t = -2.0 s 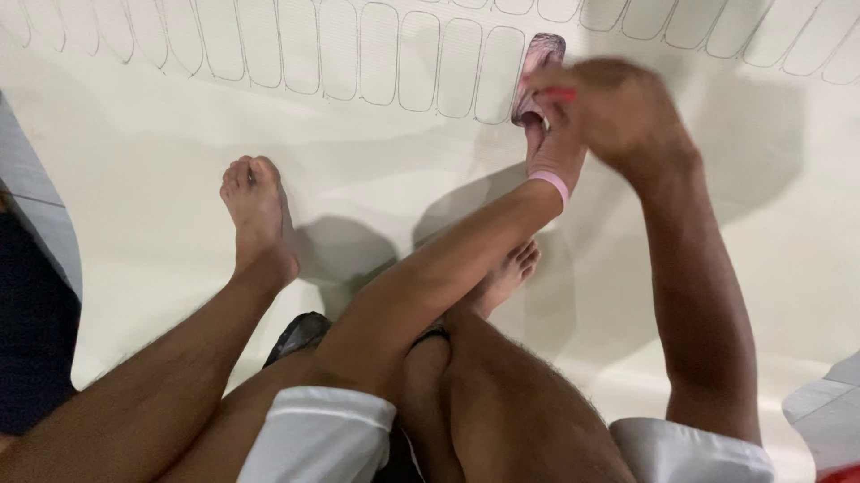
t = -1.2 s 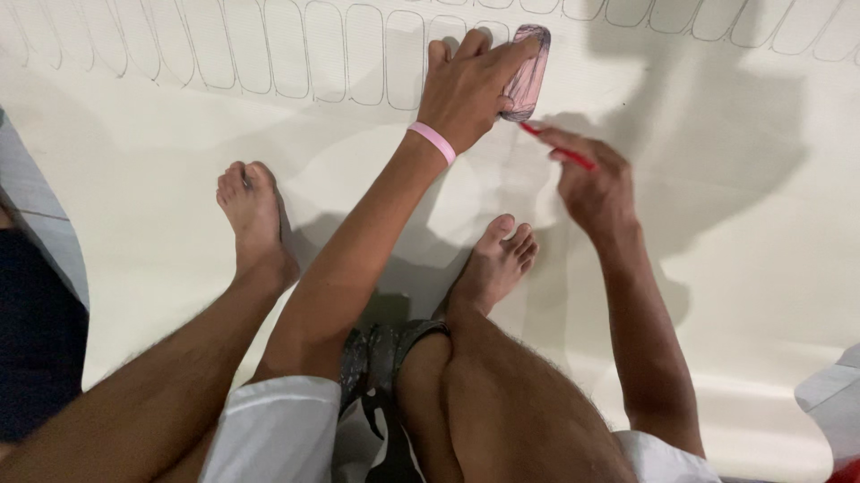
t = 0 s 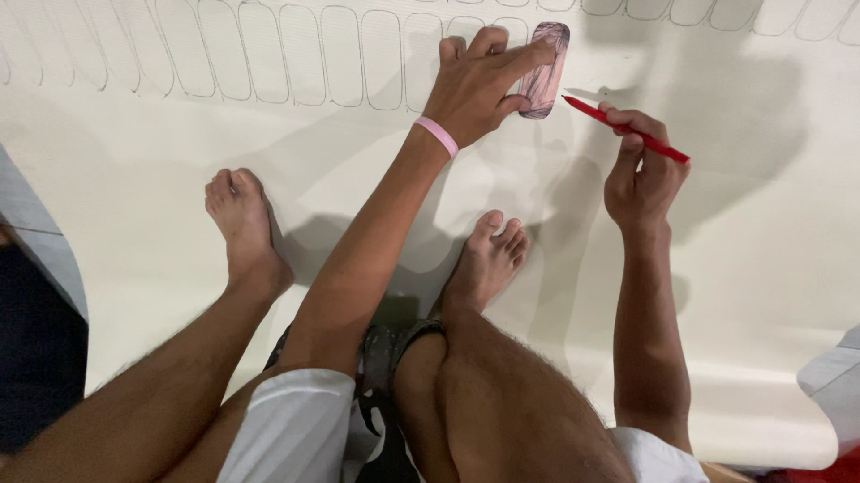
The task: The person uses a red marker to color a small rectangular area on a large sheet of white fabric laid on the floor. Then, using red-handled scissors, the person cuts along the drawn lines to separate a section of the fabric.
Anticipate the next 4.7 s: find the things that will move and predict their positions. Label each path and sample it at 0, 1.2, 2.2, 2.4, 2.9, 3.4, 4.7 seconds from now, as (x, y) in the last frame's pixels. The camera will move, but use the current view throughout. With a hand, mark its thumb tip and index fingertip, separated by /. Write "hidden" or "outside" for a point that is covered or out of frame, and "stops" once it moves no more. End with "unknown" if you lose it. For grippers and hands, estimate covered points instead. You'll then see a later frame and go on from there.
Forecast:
red pen: (626, 130) (606, 41) (553, 138) (597, 115) (662, 131) (661, 123) (610, 26)
pink rounded rectangular template: (543, 70) (546, 62) (542, 61) (540, 64) (579, 70) (577, 68) (573, 64)
left hand: (527, 108)/(545, 59) (551, 90)/(550, 75) (527, 91)/(545, 40) (525, 98)/(542, 46) (561, 111)/(582, 52) (558, 104)/(576, 53) (559, 102)/(578, 90)
right hand: (635, 123)/(619, 117) (615, 47)/(599, 52) (562, 138)/(548, 123) (597, 119)/(585, 106) (663, 127)/(651, 116) (667, 116)/(654, 104) (610, 36)/(602, 37)

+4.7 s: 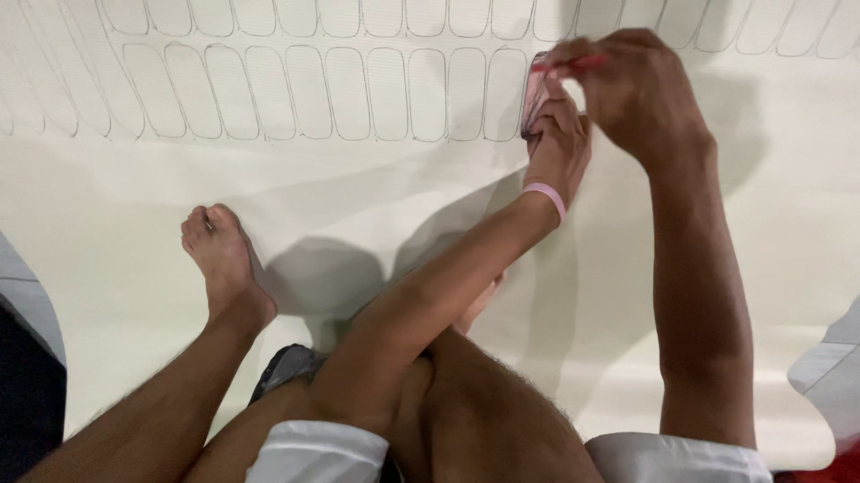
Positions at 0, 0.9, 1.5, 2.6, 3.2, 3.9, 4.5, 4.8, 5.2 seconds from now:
red pen: (570, 63) (564, 161) (642, 164) (674, 106) (607, 79) (591, 171) (680, 166) (685, 172) (691, 164)
pink rounded rectangular template: (540, 95) (543, 93) (575, 98) (577, 100) (575, 101) (581, 101) (615, 107) stops
left hand: (529, 131)/(547, 119) (528, 123)/(543, 75) (557, 133)/(582, 77) (572, 135)/(592, 107) (563, 134)/(584, 117) (547, 117)/(580, 83) (589, 139)/(621, 82) (588, 139)/(618, 84) (588, 140)/(614, 88)
right hand: (571, 72)/(563, 73) (561, 163)/(558, 146) (647, 156)/(632, 147) (681, 103)/(655, 91) (621, 88)/(607, 98) (597, 173)/(589, 159) (682, 162)/(669, 148) (691, 168)/(678, 156) (694, 155)/(679, 145)

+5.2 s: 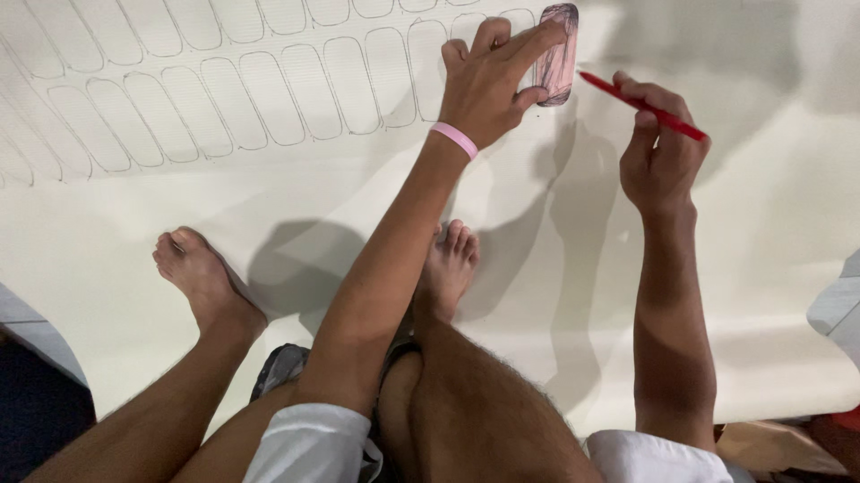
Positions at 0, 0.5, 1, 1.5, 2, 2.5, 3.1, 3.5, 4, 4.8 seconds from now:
red pen: (645, 106) (561, 83) (636, 50) (593, 133) (769, 180) (775, 250) (645, 29) (648, 40) (644, 45) (602, 83)
pink rounded rectangular template: (555, 55) (557, 55) (559, 56) (558, 56) (635, 49) (643, 46) (608, 38) (585, 43) stops
left hand: (542, 97)/(556, 37) (550, 85)/(572, 42) (563, 77)/(580, 36) (531, 68)/(557, 38) (627, 84)/(670, 52) (619, 226)/(622, 221) (553, 57)/(542, 41) (556, 74)/(556, 42) (560, 83)/(553, 52) (579, 66)/(583, 32)
right hand: (646, 96)/(631, 87) (582, 94)/(559, 101) (642, 56)/(624, 43) (601, 125)/(582, 116) (762, 195)/(766, 159) (751, 256)/(777, 236) (590, 88)/(616, 17) (572, 92)/(590, 24) (568, 99)/(585, 31) (617, 82)/(591, 88)

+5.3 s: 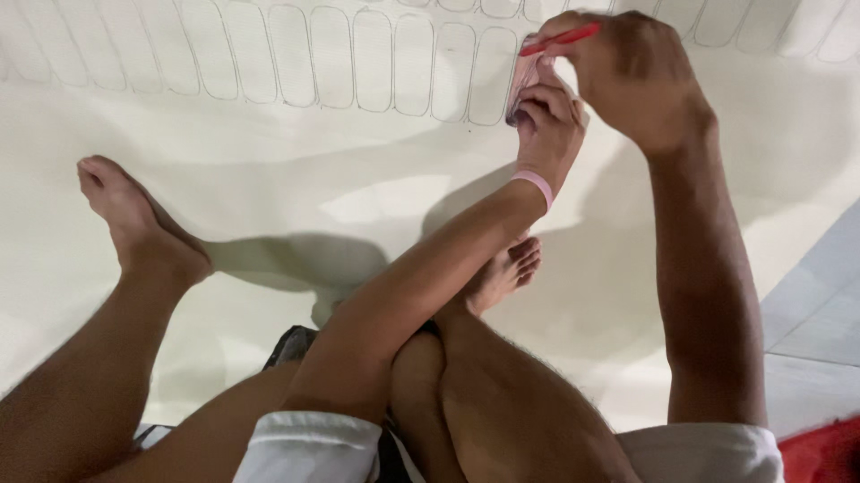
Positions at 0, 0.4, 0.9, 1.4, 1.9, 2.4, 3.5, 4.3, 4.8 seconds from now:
red pen: (560, 39) (582, 109) (560, 152) (642, 151) (655, 153) (641, 96) (584, 167) (611, 138) (665, 171)
pink rounded rectangular template: (528, 81) (533, 78) (530, 80) (571, 91) (566, 87) (565, 83) (566, 84) (567, 82) (603, 92)
left hand: (515, 108)/(546, 88) (518, 99)/(537, 79) (511, 105)/(541, 50) (553, 121)/(584, 57) (545, 119)/(575, 56) (567, 111)/(579, 76) (539, 89)/(563, 75) (541, 104)/(565, 68) (583, 122)/(596, 85)
right hand: (570, 53)/(554, 54) (589, 110)/(574, 88) (565, 145)/(544, 134) (646, 141)/(631, 130) (657, 146)/(647, 134) (630, 95)/(610, 90) (577, 168)/(571, 156) (606, 139)/(601, 127) (673, 165)/(659, 155)

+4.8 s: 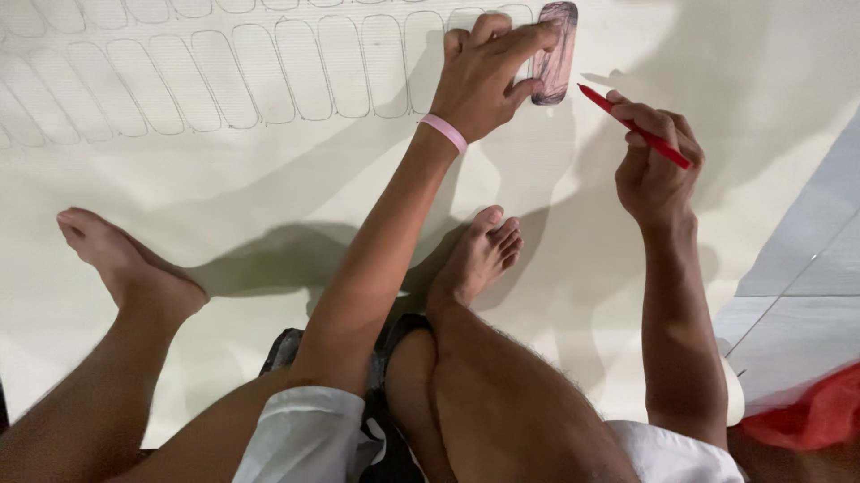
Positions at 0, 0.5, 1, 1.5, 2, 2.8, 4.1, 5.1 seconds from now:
red pen: (634, 126) (643, 121) (654, 92) (552, 94) (630, 39) (617, 118) (693, 88) (625, 125)
pink rounded rectangular template: (554, 54) (549, 56) (553, 59) (555, 60) (556, 57) (550, 59) (582, 55) (583, 57)
left hand: (545, 88)/(549, 47) (539, 92)/(545, 53) (537, 91)/(555, 47) (549, 82)/(566, 45) (541, 77)/(560, 48) (544, 91)/(561, 29) (560, 71)/(583, 46) (567, 73)/(581, 50)
right hand: (641, 117)/(626, 109) (649, 112)/(633, 108) (658, 84)/(641, 77) (569, 113)/(549, 103) (636, 51)/(612, 40) (628, 116)/(613, 105) (699, 79)/(678, 69) (634, 117)/(617, 94)

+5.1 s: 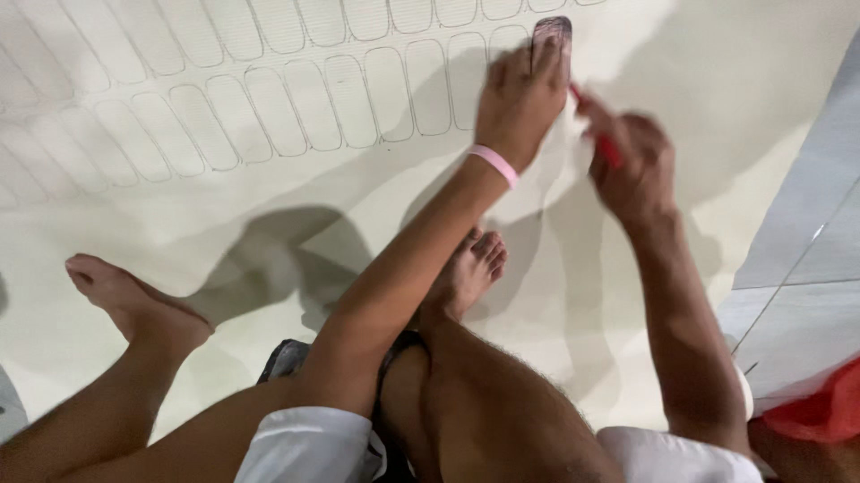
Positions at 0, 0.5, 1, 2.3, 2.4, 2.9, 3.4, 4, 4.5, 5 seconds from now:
red pen: (595, 127) (610, 119) (667, 135) (592, 93) (594, 84) (639, 126) (650, 124) (820, 227) (751, 217) (663, 44)
pink rounded rectangular template: (551, 64) (548, 66) (587, 68) (585, 68) (585, 67) (587, 64) (585, 75) (642, 56) (642, 56) (636, 49)
left hand: (537, 81)/(548, 58) (524, 82)/(538, 65) (572, 96)/(585, 39) (579, 96)/(589, 74) (580, 90)/(594, 68) (577, 82)/(590, 56) (548, 80)/(568, 61) (619, 199)/(632, 180) (598, 211)/(594, 189) (552, 59)/(547, 44)
right hand: (604, 119)/(583, 98) (606, 115)/(598, 108) (676, 132)/(657, 120) (613, 105)/(593, 71) (601, 91)/(592, 85) (649, 121)/(624, 101) (643, 111)/(627, 106) (812, 224)/(798, 209) (718, 234)/(735, 219) (619, 83)/(653, 19)

